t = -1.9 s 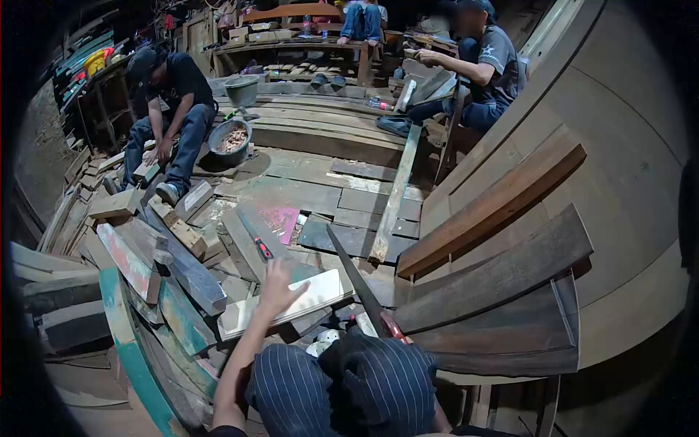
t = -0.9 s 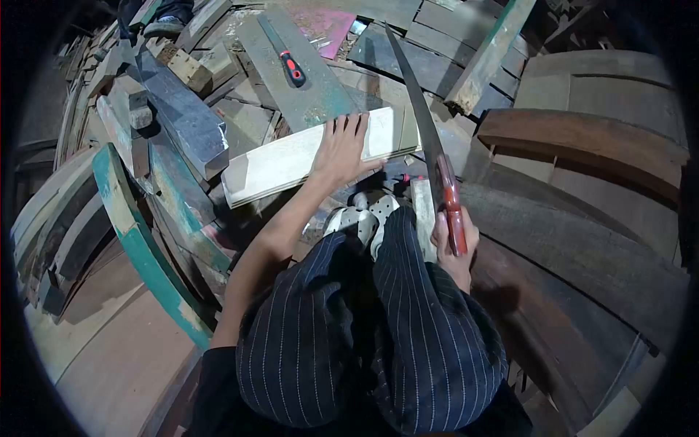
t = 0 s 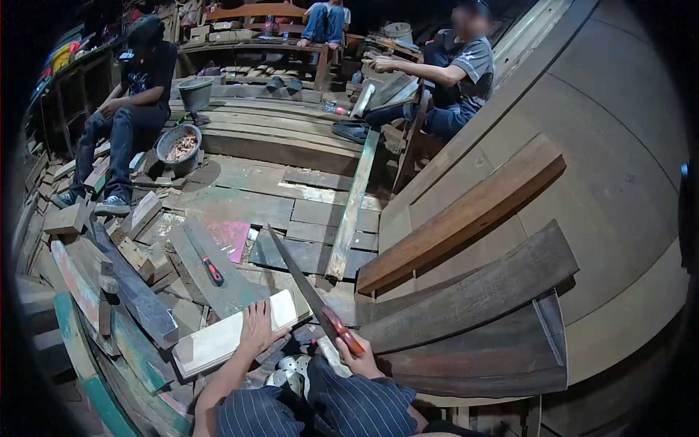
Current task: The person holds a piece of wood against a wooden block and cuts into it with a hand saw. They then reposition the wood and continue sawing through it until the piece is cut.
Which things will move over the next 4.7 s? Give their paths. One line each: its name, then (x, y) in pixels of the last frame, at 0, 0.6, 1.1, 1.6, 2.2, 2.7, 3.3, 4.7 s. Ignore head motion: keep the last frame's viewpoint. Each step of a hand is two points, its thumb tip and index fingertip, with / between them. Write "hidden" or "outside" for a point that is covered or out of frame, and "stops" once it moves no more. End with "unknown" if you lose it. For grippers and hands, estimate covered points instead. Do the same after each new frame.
hand saw with red-brown handle: (315, 302) (313, 307) (332, 326) (330, 327) (340, 329) (327, 328) (332, 340) (330, 339)
left hand: (289, 330)/(265, 299) (289, 329)/(264, 299) (291, 335)/(268, 302) (291, 335)/(268, 303) (291, 336)/(269, 303) (322, 338)/(329, 318) (341, 366)/(350, 351) (337, 354)/(348, 341)
right hand: (337, 342)/(337, 338) (327, 350)/(331, 342) (368, 377)/(368, 374) (374, 386)/(371, 384) (374, 371)/(372, 368) (353, 381)/(342, 360) (633, 273)/(504, 409) (380, 382)/(383, 361)

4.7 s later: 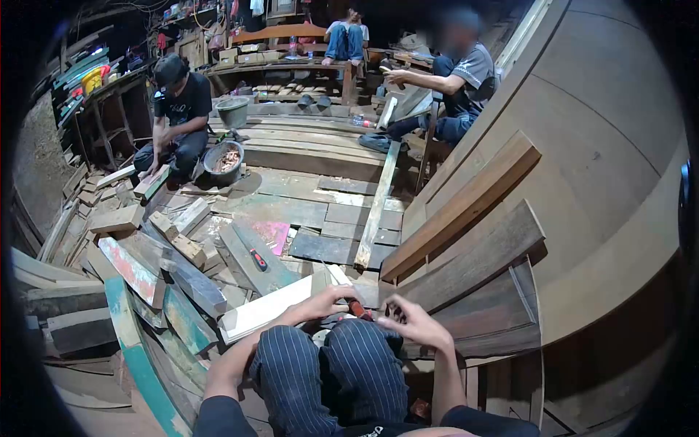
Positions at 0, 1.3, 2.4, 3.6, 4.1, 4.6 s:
hand saw with red-brown handle: (347, 297) (345, 276) (364, 290) (343, 277) stops
left hand: (352, 310)/(361, 300) (316, 304)/(296, 280) (312, 307)/(300, 280) stops
right hand: (377, 320)/(384, 311) (365, 309)/(372, 311) (390, 322)/(394, 324) (361, 313)/(365, 311) stops

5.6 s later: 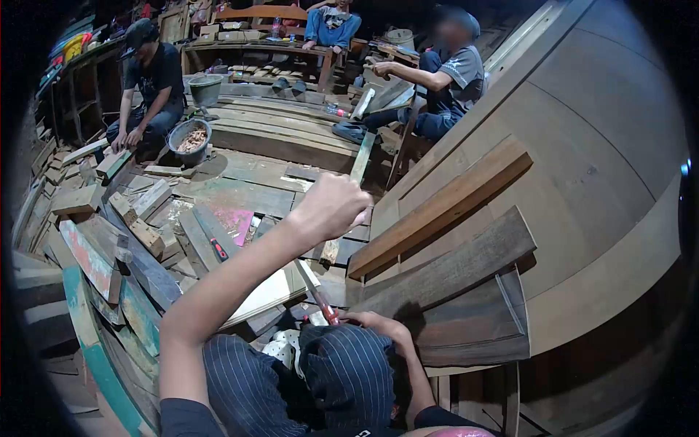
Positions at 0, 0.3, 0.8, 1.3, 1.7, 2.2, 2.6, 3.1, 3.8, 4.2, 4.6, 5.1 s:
left hand: (363, 214)/(347, 207) (344, 222)/(338, 221) (351, 232)/(345, 228) (349, 235)/(340, 232) (341, 240)/(334, 237) (335, 255)/(334, 246) (335, 260)/(334, 253) (334, 264)/(334, 257) (193, 423)/(177, 387) (237, 427)/(217, 403) (243, 432)/(226, 415) outside/(237, 431)
right hand: (346, 331)/(337, 320) (362, 300)/(354, 269) (350, 274)/(347, 220) (347, 270)/(348, 218) (337, 280)/(341, 228) (328, 291)/(337, 238) (330, 291)/(337, 242) (330, 291)/(335, 244) (336, 287)/(323, 253) (329, 340)/(327, 331) (351, 382)/(352, 380) (356, 383)/(357, 383)

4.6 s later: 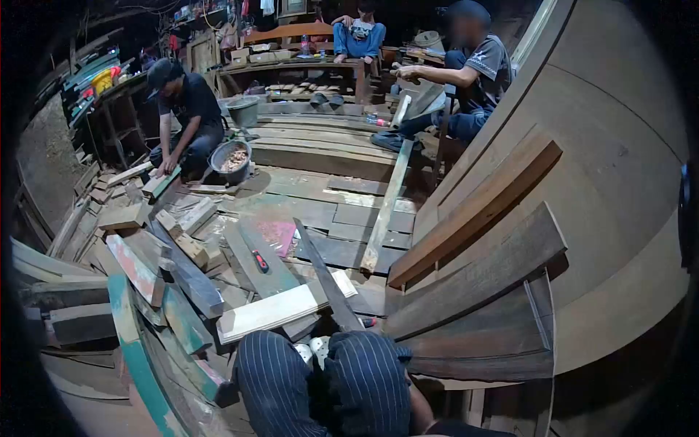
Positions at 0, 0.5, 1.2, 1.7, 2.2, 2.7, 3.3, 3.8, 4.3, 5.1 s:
hand saw with red-brown handle: (332, 291) (332, 291) (338, 289) (327, 241) (285, 232) (308, 288) (330, 299) (332, 294) (331, 297) (332, 288)
white wooden plank: (282, 307) (282, 307) (282, 307) (282, 307) (282, 307) (282, 307) (268, 294) (275, 289) stops
left hand: (259, 427)/(246, 410) (262, 435)/(255, 426) outside outside (236, 399)/(237, 399) outside (311, 319)/(303, 300) (305, 304)/(303, 279) stops
right hand: (381, 390)/(384, 389) (386, 392)/(388, 392) (388, 336)/(387, 338) (358, 271)/(365, 271) (312, 261)/(318, 264) (347, 325)/(352, 327) (359, 347)/(362, 348) (355, 348)/(359, 347) (357, 349)/(360, 348) (353, 328)/(359, 332)

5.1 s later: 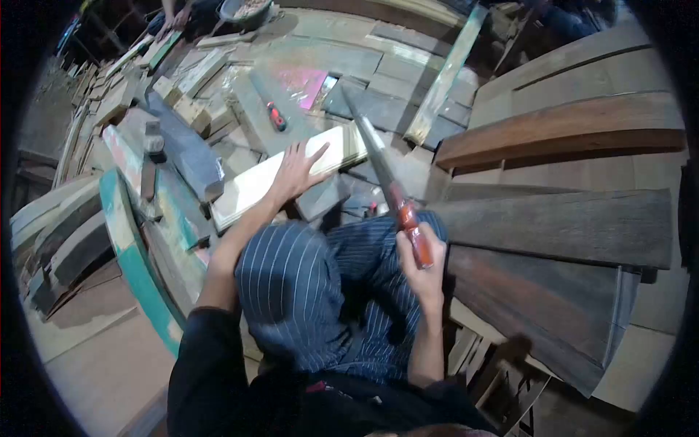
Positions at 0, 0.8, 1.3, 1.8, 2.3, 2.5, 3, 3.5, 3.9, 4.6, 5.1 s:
hand saw with red-brown handle: (387, 180) (409, 188) (310, 178) (269, 186) (244, 189) (253, 189) (273, 195) (278, 201) (253, 200) (265, 207) (275, 212)
white wooden plank: (288, 173) (263, 195) (198, 204) (197, 230) (193, 229) stops
left hand: (327, 176)/(326, 143) (314, 188)/(290, 136) (232, 195)/(216, 157) (213, 226)/(185, 192) (209, 230)/(178, 195) (211, 231)/(183, 194) (212, 228)/(192, 184) (226, 203)/(197, 170) (227, 202)/(192, 169) stops
right hand: (399, 235)/(406, 241) (475, 306)/(473, 305) (358, 231)/(360, 218) (332, 238)/(334, 221) (313, 234)/(313, 221) (320, 235)/(320, 219) (334, 253)/(334, 238) (336, 253)/(337, 239) (317, 266)/(324, 253) (317, 260)/(320, 248) (342, 291)/(347, 271)

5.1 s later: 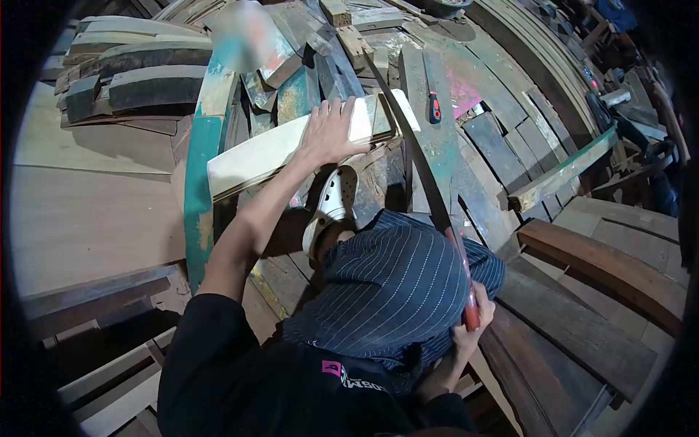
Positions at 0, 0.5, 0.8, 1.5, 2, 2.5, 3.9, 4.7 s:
hand saw with red-brown handle: (433, 197) (439, 192) (441, 173) (439, 215) (410, 109) (442, 221) (454, 154) (454, 129)
right hand: (447, 295)/(461, 282) (457, 277)/(465, 272) (458, 236)/(465, 233) (449, 300)/(462, 295) (423, 162)/(430, 165) (440, 286)/(457, 274) (462, 231)/(462, 220) (468, 204)/(463, 199)

